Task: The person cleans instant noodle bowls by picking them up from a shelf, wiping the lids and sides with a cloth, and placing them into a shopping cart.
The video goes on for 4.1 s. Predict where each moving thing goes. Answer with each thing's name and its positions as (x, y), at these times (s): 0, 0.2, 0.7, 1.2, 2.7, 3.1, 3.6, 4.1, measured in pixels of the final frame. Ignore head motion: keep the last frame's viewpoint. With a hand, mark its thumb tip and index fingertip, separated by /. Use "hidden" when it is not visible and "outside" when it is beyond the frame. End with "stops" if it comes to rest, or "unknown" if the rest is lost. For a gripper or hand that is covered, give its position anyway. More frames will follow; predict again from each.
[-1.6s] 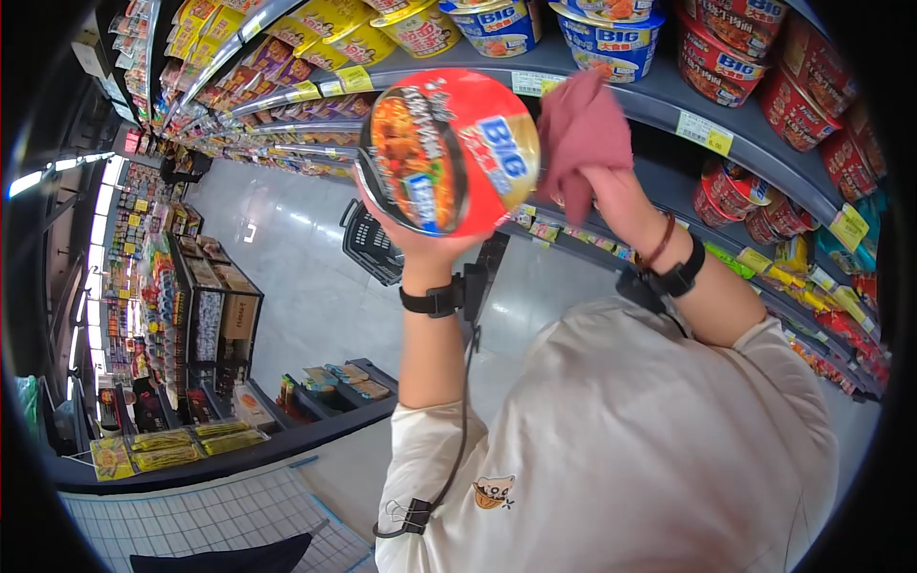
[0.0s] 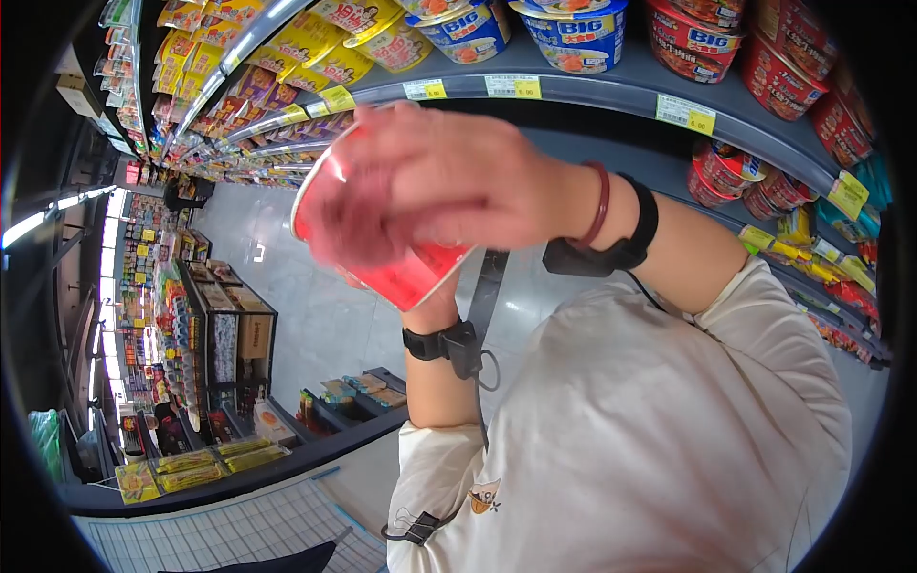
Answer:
red instant noodle bowl: (387, 229) (396, 218) (390, 188) (468, 172) hidden (727, 454) stops
red instant noodle bowl: (729, 166) (729, 166) (729, 166) (729, 166) (729, 166) (729, 166) (731, 174) (745, 226)
pink cloth: (370, 218) (375, 125) (452, 72) (612, 213) (750, 487) (785, 368) (786, 331) (762, 283)
left hand: (346, 238)/(376, 177) (356, 220)/(397, 158) (370, 289)/(381, 170) (515, 210)/(497, 161) (750, 347)/(748, 338) (694, 193)/(678, 162) (724, 191)/(721, 150) (726, 214)/(728, 190)
right hand: (421, 221)/(382, 189) (424, 158)/(385, 122) (474, 115)/(451, 83) (620, 204)/(596, 196) (755, 501)/(763, 479) (802, 374)/(799, 347) (806, 339)/(806, 313) (750, 299)/(767, 280)

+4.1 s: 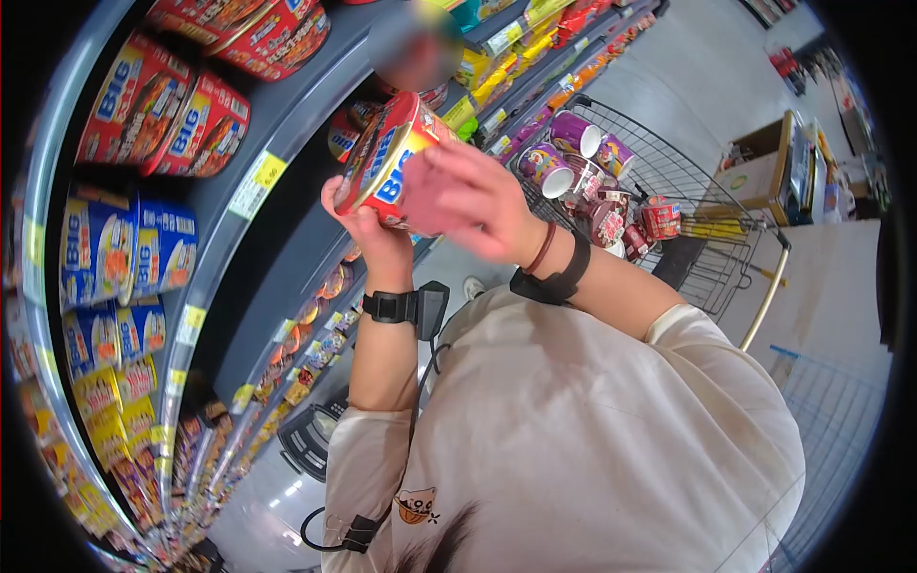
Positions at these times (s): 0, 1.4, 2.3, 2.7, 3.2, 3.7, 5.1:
red instant noodle bowl: (394, 162) (516, 262) (492, 218) (500, 252) (499, 253) (514, 212) (610, 182)
pink cloth: (437, 193) (631, 224) (604, 207) (617, 215) (623, 255) (596, 288) (711, 248)
left hand: (352, 202)/(340, 176) (509, 356)/(476, 257) (482, 291)/(456, 238) (507, 353)/(472, 266) (508, 333)/(485, 256) (582, 291)/(484, 229) (630, 215)/(599, 160)
right hand: (450, 216)/(434, 187) (628, 251)/(625, 197) (621, 215)/(595, 165) (628, 239)/(604, 180) (631, 268)/(639, 216) (578, 218)/(544, 224) (719, 253)/(706, 238)

